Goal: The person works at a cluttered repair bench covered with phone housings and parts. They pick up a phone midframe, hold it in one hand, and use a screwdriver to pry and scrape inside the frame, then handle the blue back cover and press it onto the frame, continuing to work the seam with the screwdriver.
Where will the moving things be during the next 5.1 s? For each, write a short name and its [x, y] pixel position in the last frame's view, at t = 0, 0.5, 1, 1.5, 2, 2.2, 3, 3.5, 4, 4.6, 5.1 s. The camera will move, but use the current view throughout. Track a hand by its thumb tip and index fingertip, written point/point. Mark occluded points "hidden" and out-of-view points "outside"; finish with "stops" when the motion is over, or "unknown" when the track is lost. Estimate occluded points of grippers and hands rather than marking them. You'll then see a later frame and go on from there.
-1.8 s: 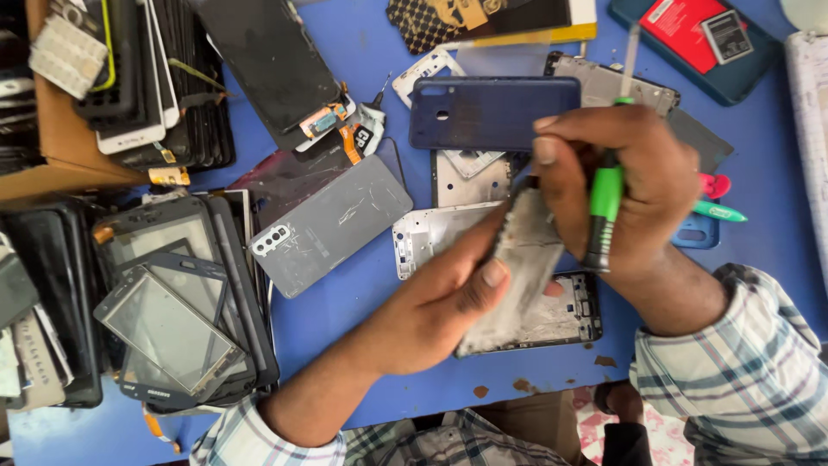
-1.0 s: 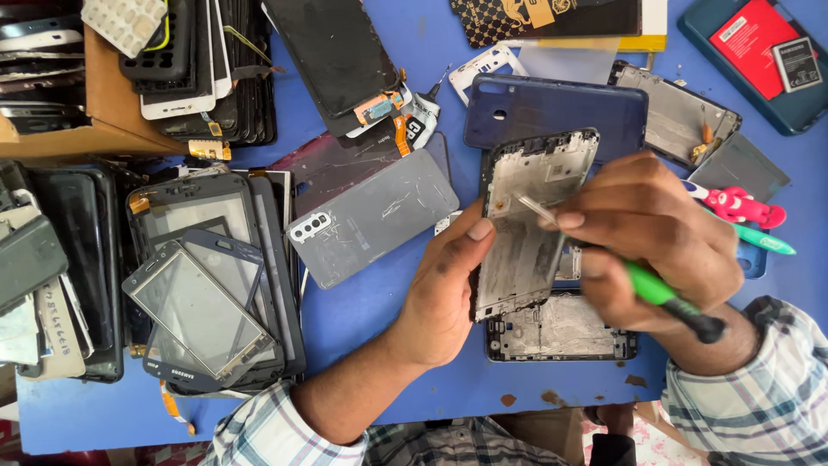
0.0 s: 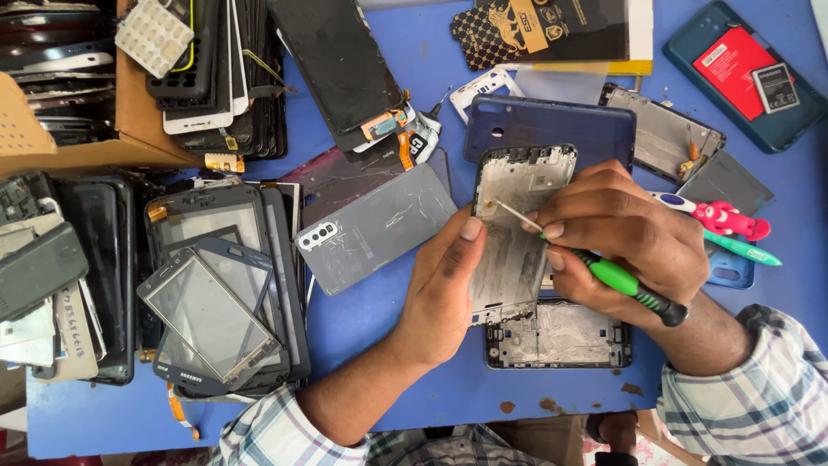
silver phone midframe: [515, 234] [515, 234] [514, 233] [515, 235] [514, 235] [517, 237] [515, 239] [515, 239] [516, 241] [512, 236] [481, 226]
green and black screwdriver: [600, 268] [601, 268] [601, 267] [606, 270] [610, 269] [609, 269] [610, 263] [606, 259] [614, 266] [626, 249] [720, 174]
left hand: [468, 220]/[520, 202] [466, 222]/[521, 206] [464, 218]/[518, 203] [465, 219]/[517, 209] [465, 219]/[518, 207] [468, 224]/[520, 212] [466, 223]/[519, 213] [466, 224]/[518, 215] [467, 224]/[520, 215] [468, 219]/[524, 209] [436, 209]/[496, 178]
right hand: [540, 245]/[564, 228] [539, 250]/[559, 236] [539, 248]/[556, 235] [543, 250]/[559, 233] [547, 247]/[566, 230] [542, 246]/[564, 233] [547, 246]/[563, 226] [542, 242]/[559, 225] [548, 250]/[567, 230] [580, 235]/[580, 218] [724, 132]/[626, 166]

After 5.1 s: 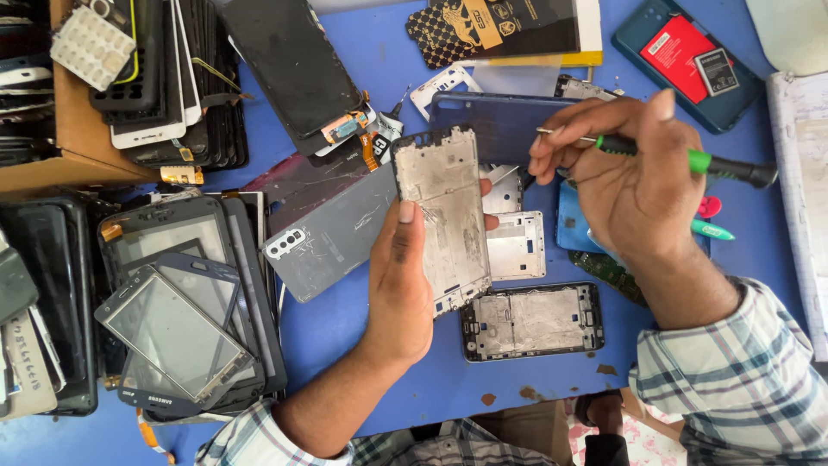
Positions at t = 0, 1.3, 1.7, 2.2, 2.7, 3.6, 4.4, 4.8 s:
silver phone midframe: [446, 220] [481, 228] [486, 220] [482, 222] [491, 207] [525, 215] [511, 213] [522, 219]
green and black screwdriver: [666, 154] [641, 209] [604, 224] [603, 203] [582, 188] [685, 165] [684, 146] [688, 139]
left hand: [400, 206]/[459, 173] [434, 217]/[496, 186] [471, 232]/[482, 192] [448, 231]/[482, 186] [411, 210]/[446, 188] [422, 244]/[491, 220] [370, 235]/[459, 201] [372, 249]/[481, 207]
right hand: [666, 114]/[581, 152] [583, 169]/[577, 125] [539, 180]/[553, 162] [537, 210]/[543, 154] [514, 182]/[522, 149] [639, 125]/[647, 95] [653, 95]/[599, 110] [661, 88]/[612, 118]

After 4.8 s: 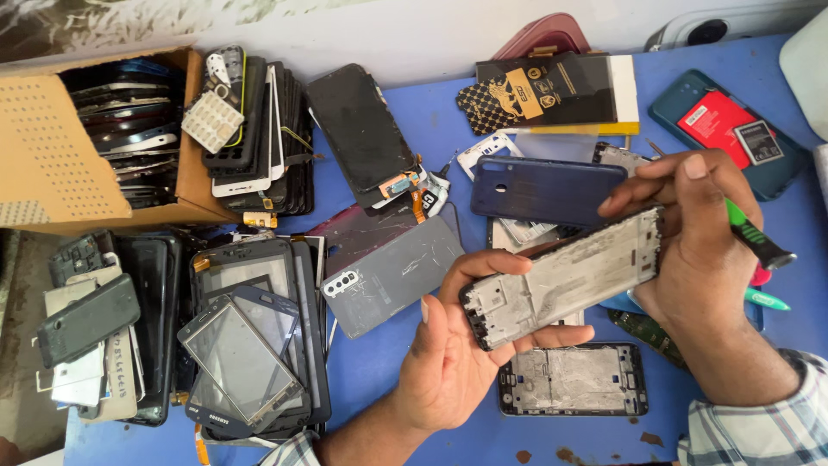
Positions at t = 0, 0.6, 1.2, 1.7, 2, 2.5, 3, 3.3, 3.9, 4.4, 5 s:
silver phone midframe: [561, 278] [558, 274] [545, 260] [538, 258] [530, 252] [522, 247] [525, 244] [527, 246] [530, 249] [518, 251] [480, 238]
green and black screwdriver: [728, 211] [724, 214] [775, 246] [705, 277] [585, 327] [591, 312] [610, 299] [611, 301] [607, 311] [608, 296] [687, 219]
dark blue phone back cover: [549, 192] [549, 192] [549, 192] [549, 192] [549, 192] [549, 192] [549, 192] [549, 192] [549, 192] [549, 192] [574, 197]
left hand: [423, 299]/[522, 266] [420, 297]/[521, 259] [398, 274]/[497, 256] [415, 270]/[495, 240] [435, 267]/[488, 240] [435, 261]/[486, 219] [441, 261]/[490, 220] [440, 261]/[489, 219] [445, 267]/[495, 222] [447, 261]/[488, 223] [429, 263]/[441, 210]
right hand: [697, 163]/[651, 187] [692, 181]/[685, 174] [737, 209]/[721, 168] [693, 252]/[676, 194] [526, 300]/[547, 288] [540, 271]/[561, 264] [566, 250]/[583, 247] [570, 254]/[586, 255] [566, 258]/[580, 262] [561, 253]/[576, 251] [662, 171]/[654, 162]

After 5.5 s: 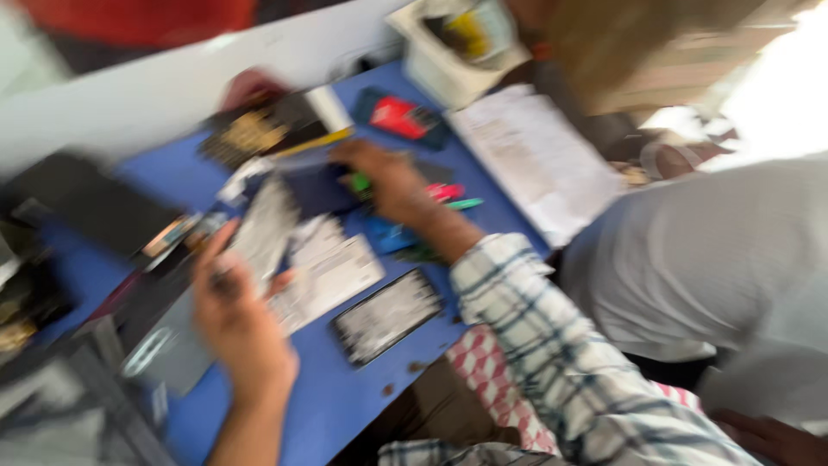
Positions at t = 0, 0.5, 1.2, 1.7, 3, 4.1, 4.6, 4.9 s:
silver phone midframe: [263, 236] [278, 236] [301, 247] [295, 246] [322, 232] [289, 278] [286, 283] [278, 284]
green and black screwdriver: [358, 183] [314, 186] [321, 193] [324, 188] [330, 187] [402, 120] [386, 123] [395, 124]
left hand: [229, 259]/[233, 233] [217, 254]/[244, 241] [224, 253]/[255, 244] [218, 256]/[253, 248] [272, 254]/[294, 240] [333, 311]/[291, 281] [319, 313]/[285, 287] [293, 310]/[267, 290]
right hand: [330, 176]/[316, 147] [335, 175]/[326, 160] [332, 194]/[321, 185] [337, 185]/[327, 181] [354, 171]/[363, 182] [388, 121]/[394, 104] [383, 136]/[381, 124] [389, 140]/[384, 126]

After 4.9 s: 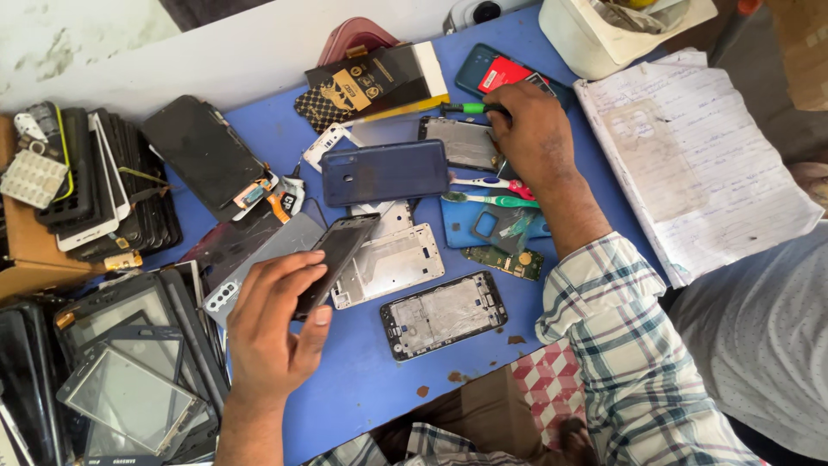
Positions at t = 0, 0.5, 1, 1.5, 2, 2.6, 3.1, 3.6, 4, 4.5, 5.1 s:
silver phone midframe: [330, 265] [334, 265] [349, 265] stops
phone display assembly with orange flex cable: [466, 144] [466, 144] [471, 143] [478, 143] [495, 132] [500, 131] [512, 122] [671, 113] [640, 132] [568, 182] [494, 235]
left hand: [334, 300]/[320, 269] [350, 312]/[336, 273] [364, 333]/[359, 284] [362, 330]/[359, 283] [364, 331]/[360, 287] [362, 334]/[362, 289] [361, 335]/[362, 290] [365, 339]/[366, 291] [363, 334]/[370, 291] [365, 332]/[373, 287] [383, 314]/[378, 281]
right hand: [490, 113]/[487, 96] [490, 147]/[504, 124] [484, 179]/[495, 120] [488, 181]/[504, 119] [514, 155]/[513, 100] [544, 91]/[530, 88] [567, 72]/[550, 73] [621, 54]/[600, 68] [605, 55]/[579, 87] [564, 95]/[511, 141] [530, 150]/[461, 196]

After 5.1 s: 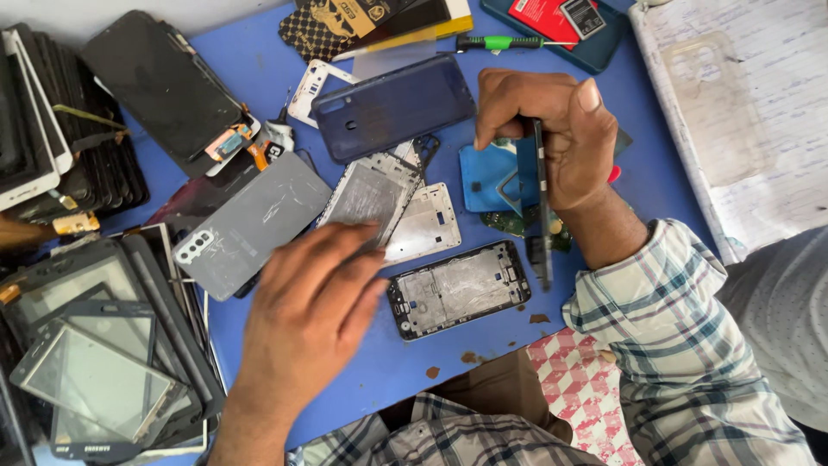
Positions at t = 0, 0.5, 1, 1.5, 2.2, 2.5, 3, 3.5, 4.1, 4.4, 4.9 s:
phone display assembly with orange flex cable: [540, 201] [517, 171] [433, 148] [452, 149] [446, 155] [440, 159] [438, 162] [439, 165] [450, 165] [461, 169] [461, 174]
left hand: [390, 289]/[385, 251] [495, 248]/[499, 176] [359, 196]/[441, 159] [372, 201]/[453, 174] [364, 196]/[443, 173] [363, 195]/[441, 171] [361, 192]/[441, 167] [357, 191]/[439, 169] [381, 201]/[448, 187] [408, 210]/[444, 166] [402, 211]/[454, 184]
right hand: [603, 83]/[490, 147] [575, 76]/[517, 58] [624, 60]/[565, 38] [548, 74]/[515, 61] [545, 87]/[526, 98] [550, 90]/[520, 94] [534, 98]/[515, 92] [538, 100]/[517, 96] [535, 97]/[513, 105] [536, 102]/[508, 112] [539, 107]/[513, 112]

